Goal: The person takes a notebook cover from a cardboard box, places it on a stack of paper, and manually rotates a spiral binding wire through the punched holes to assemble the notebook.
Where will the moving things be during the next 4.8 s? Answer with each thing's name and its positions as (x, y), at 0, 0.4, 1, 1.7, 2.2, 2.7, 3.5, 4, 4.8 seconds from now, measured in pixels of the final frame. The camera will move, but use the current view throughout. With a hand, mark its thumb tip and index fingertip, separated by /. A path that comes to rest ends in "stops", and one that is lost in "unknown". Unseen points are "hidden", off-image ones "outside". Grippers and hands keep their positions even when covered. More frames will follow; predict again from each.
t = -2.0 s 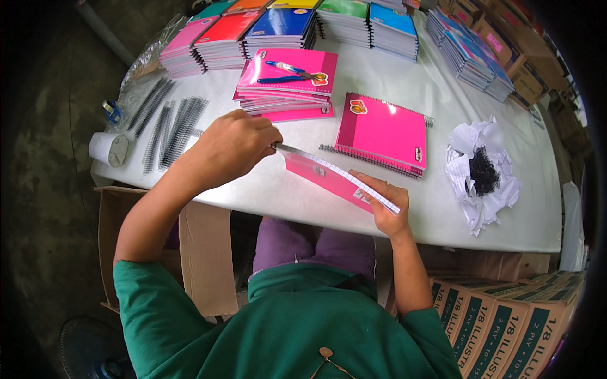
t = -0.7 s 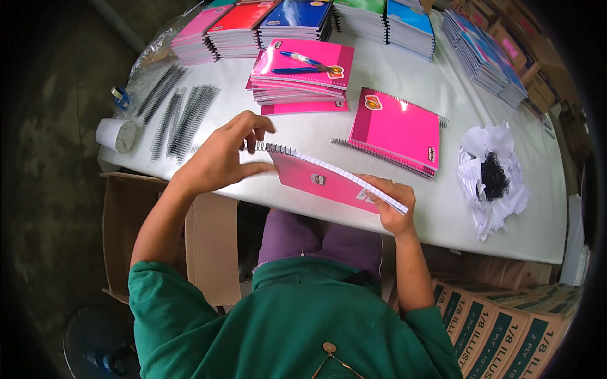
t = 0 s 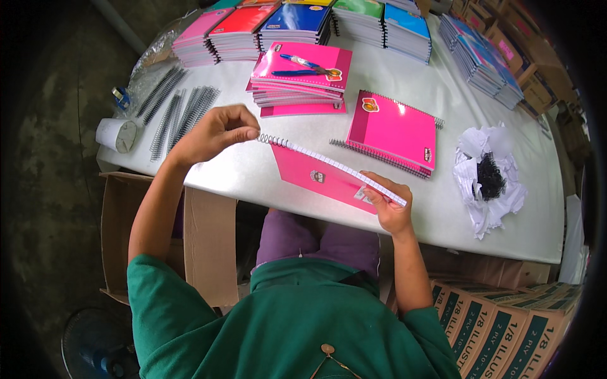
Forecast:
pink notebook: (330, 178) (330, 185) (313, 200) (319, 197) (310, 194) (310, 161) (348, 189) (350, 193) (397, 132)
black spiral binding wire: (261, 137) (267, 144) (259, 170) (258, 150) (274, 152) (292, 154) (368, 149) (368, 165) (387, 161)
left hand: (258, 135)/(253, 134) (296, 166)/(286, 125) (300, 195)/(259, 144) (310, 245)/(304, 194) (324, 235)/(295, 155) (331, 259)/(346, 215) (325, 141)/(331, 132) (329, 151)/(325, 145) (363, 153)/(352, 108)
right hand: (363, 190)/(363, 172) (361, 201)/(354, 183) (336, 219)/(332, 201) (329, 211)/(327, 190) (322, 211)/(316, 187) (329, 200)/(328, 172) (350, 154)/(352, 143) (346, 161)/(353, 154) (417, 166)/(435, 159)

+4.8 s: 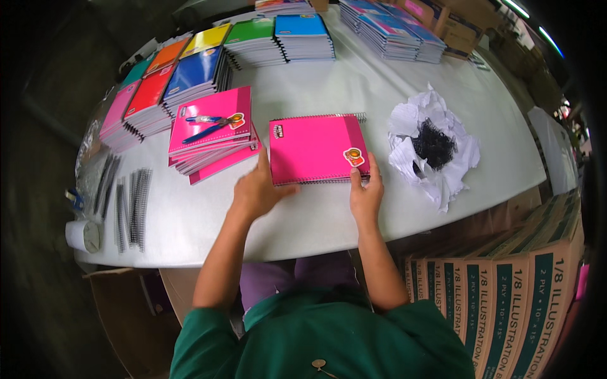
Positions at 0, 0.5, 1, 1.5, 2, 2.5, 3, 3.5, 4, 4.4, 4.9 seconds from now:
pink notebook: (211, 118) (211, 118) (206, 102) (266, 215) (278, 213) (277, 203) (279, 205) (275, 209) (271, 211) (266, 216) (262, 229)
black spiral binding wire: hidden hidden hidden hidden (144, 206) (204, 198) (210, 196) (189, 242) (200, 199) (206, 200) (185, 205)
left hand: (293, 182)/(267, 143) (292, 179)/(277, 143) (189, 107)/(191, 99) (168, 174)/(172, 160) (143, 188)/(144, 197) (202, 197)/(205, 205) (232, 221)/(217, 184) (199, 184)/(204, 198) (208, 196)/(201, 184) (207, 204)/(201, 189) (251, 264)/(210, 221)
right hand: (353, 170)/(370, 155) (353, 169)/(371, 152) (358, 168)/(379, 148) (295, 223)/(289, 209) (313, 216)/(306, 197) (312, 204)/(309, 186) (311, 209)/(306, 191) (310, 213)/(299, 199) (303, 215)/(294, 201) (300, 223)/(287, 207) (296, 232)/(284, 217)

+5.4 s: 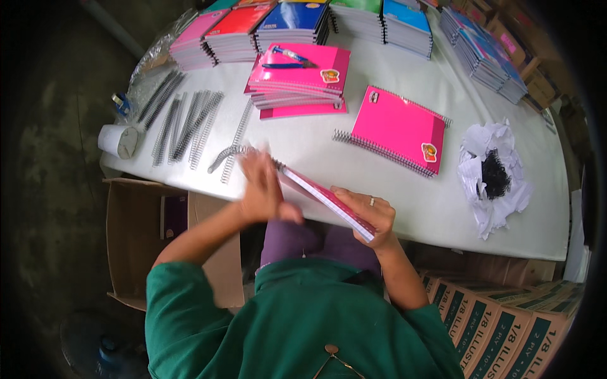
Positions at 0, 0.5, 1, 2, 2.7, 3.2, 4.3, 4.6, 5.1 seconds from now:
pink notebook: (321, 196) (312, 205) (309, 194) (295, 172) (361, 199) (408, 129) (401, 125) stops
pink notebook: (300, 67) (300, 67) (300, 67) (300, 67) (300, 67) (300, 67) (300, 67) (308, 46) (343, 167)
black spiral binding wire: (242, 151) (264, 181) (259, 158) (244, 143) (388, 167) (427, 92) (413, 101) stops
black spiral binding wire: (237, 139) (237, 139) (237, 139) (237, 139) (237, 139) (237, 139) (237, 139) (237, 139) (251, 120)
left hand: (291, 216)/(263, 160) (305, 233)/(283, 176) (314, 243)/(283, 201) (337, 250)/(326, 188) (357, 155)/(361, 149) (385, 115)/(382, 109) (344, 100)/(340, 86) (281, 43)/(289, 36) (250, 121)/(240, 120)
right hand: (342, 214)/(339, 195) (340, 217)/(330, 201) (338, 208)/(336, 187) (318, 210)/(314, 184) (378, 172)/(386, 165) (450, 126)/(465, 113) (441, 145)/(452, 141) (425, 142)/(452, 129) (377, 176)/(374, 158)

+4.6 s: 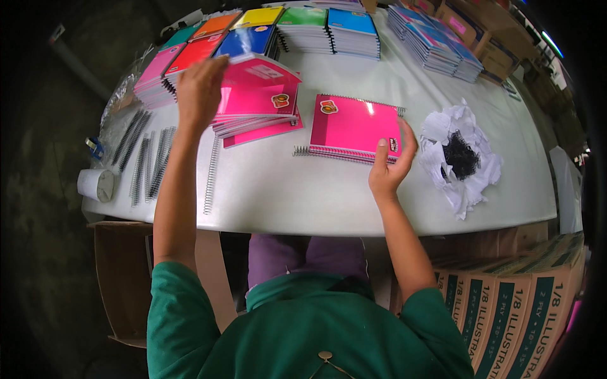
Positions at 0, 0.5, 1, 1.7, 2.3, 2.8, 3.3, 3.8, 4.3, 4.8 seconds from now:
pink notebook: (254, 72) (301, 180) (311, 175) (312, 180) (305, 185) (296, 196) (290, 205) (282, 220) (275, 221) (273, 214)
black spiral binding wire: (211, 174) (213, 152) (237, 155) (209, 182) (230, 164) (238, 176) (218, 174) (225, 194) (212, 202) (233, 201)
left hand: (227, 75)/(233, 67) (212, 153)/(203, 153) (233, 159)/(239, 166) (233, 143)/(235, 170) (241, 173)/(244, 151) (238, 182)/(237, 166) (269, 244)/(250, 195) (262, 235)/(216, 190) (247, 229)/(192, 197) (279, 266)/(247, 224)
right hand: (377, 140)/(401, 121) (335, 182)/(328, 166) (344, 185)/(339, 167) (348, 189)/(336, 174) (336, 193)/(326, 178) (332, 202)/(319, 189) (325, 214)/(313, 200) (309, 232)/(300, 217) (306, 233)/(297, 217) (299, 231)/(290, 213)

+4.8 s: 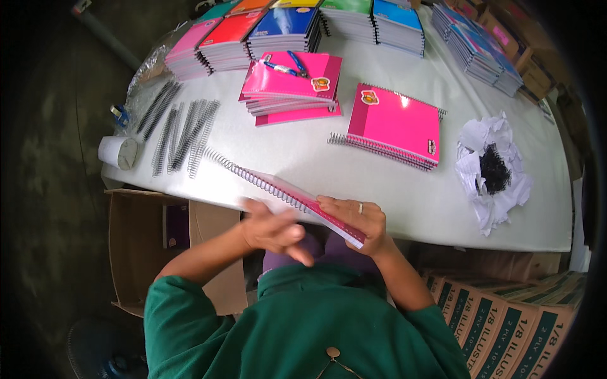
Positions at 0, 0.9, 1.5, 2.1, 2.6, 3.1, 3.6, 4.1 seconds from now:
pink notebook: (302, 202) (284, 188) (323, 176) (341, 211) (440, 58) (398, 114) (393, 120) (391, 120)
pink notebook: (293, 76) (293, 76) (293, 76) (293, 76) (293, 76) (293, 76) (293, 76) (299, 96)
black spiral binding wire: (261, 182) (257, 174) (319, 141) (360, 174) (409, 91) (387, 139) (378, 146) (380, 144)
left hand: (300, 256)/(274, 209) (297, 254)/(304, 187) (344, 267)/(334, 194) (331, 169)/(335, 162) (351, 82)/(347, 73) (378, 128)/(368, 109) (333, 99)/(327, 95) (277, 99)/(289, 87)
right hand: (326, 223)/(321, 203) (324, 216)/(312, 190) (313, 237)/(321, 191) (345, 181)/(356, 177) (464, 129)/(481, 124) (431, 149)/(440, 137) (430, 149)/(440, 138) (375, 163)/(410, 128)

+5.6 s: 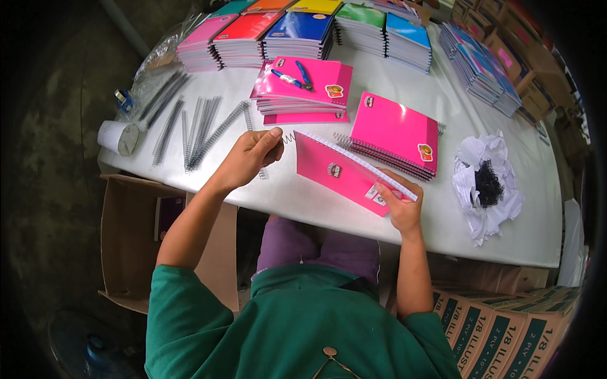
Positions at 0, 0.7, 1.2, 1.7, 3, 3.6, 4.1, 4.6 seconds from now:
pink notebook: (349, 173) (342, 179) (334, 187) (316, 201) (315, 201) (313, 199) (300, 204) (306, 199)
black spiral binding wire: (283, 139) (270, 140) (279, 151) (256, 157) (274, 172) (279, 170) (238, 159) (303, 189)
left hand: (279, 128)/(273, 158) (278, 154)/(292, 126) (278, 162)/(285, 138) (278, 193)/(242, 135) (308, 256)/(306, 208) (316, 248)/(307, 191) (327, 131)/(321, 128) (327, 216)/(300, 139)
right hand: (376, 187)/(377, 169) (370, 194)/(366, 178) (364, 200)/(357, 183) (344, 218)/(339, 201) (337, 214)/(335, 195) (332, 213)/(328, 191) (319, 211)/(308, 194) (330, 208)/(320, 188)

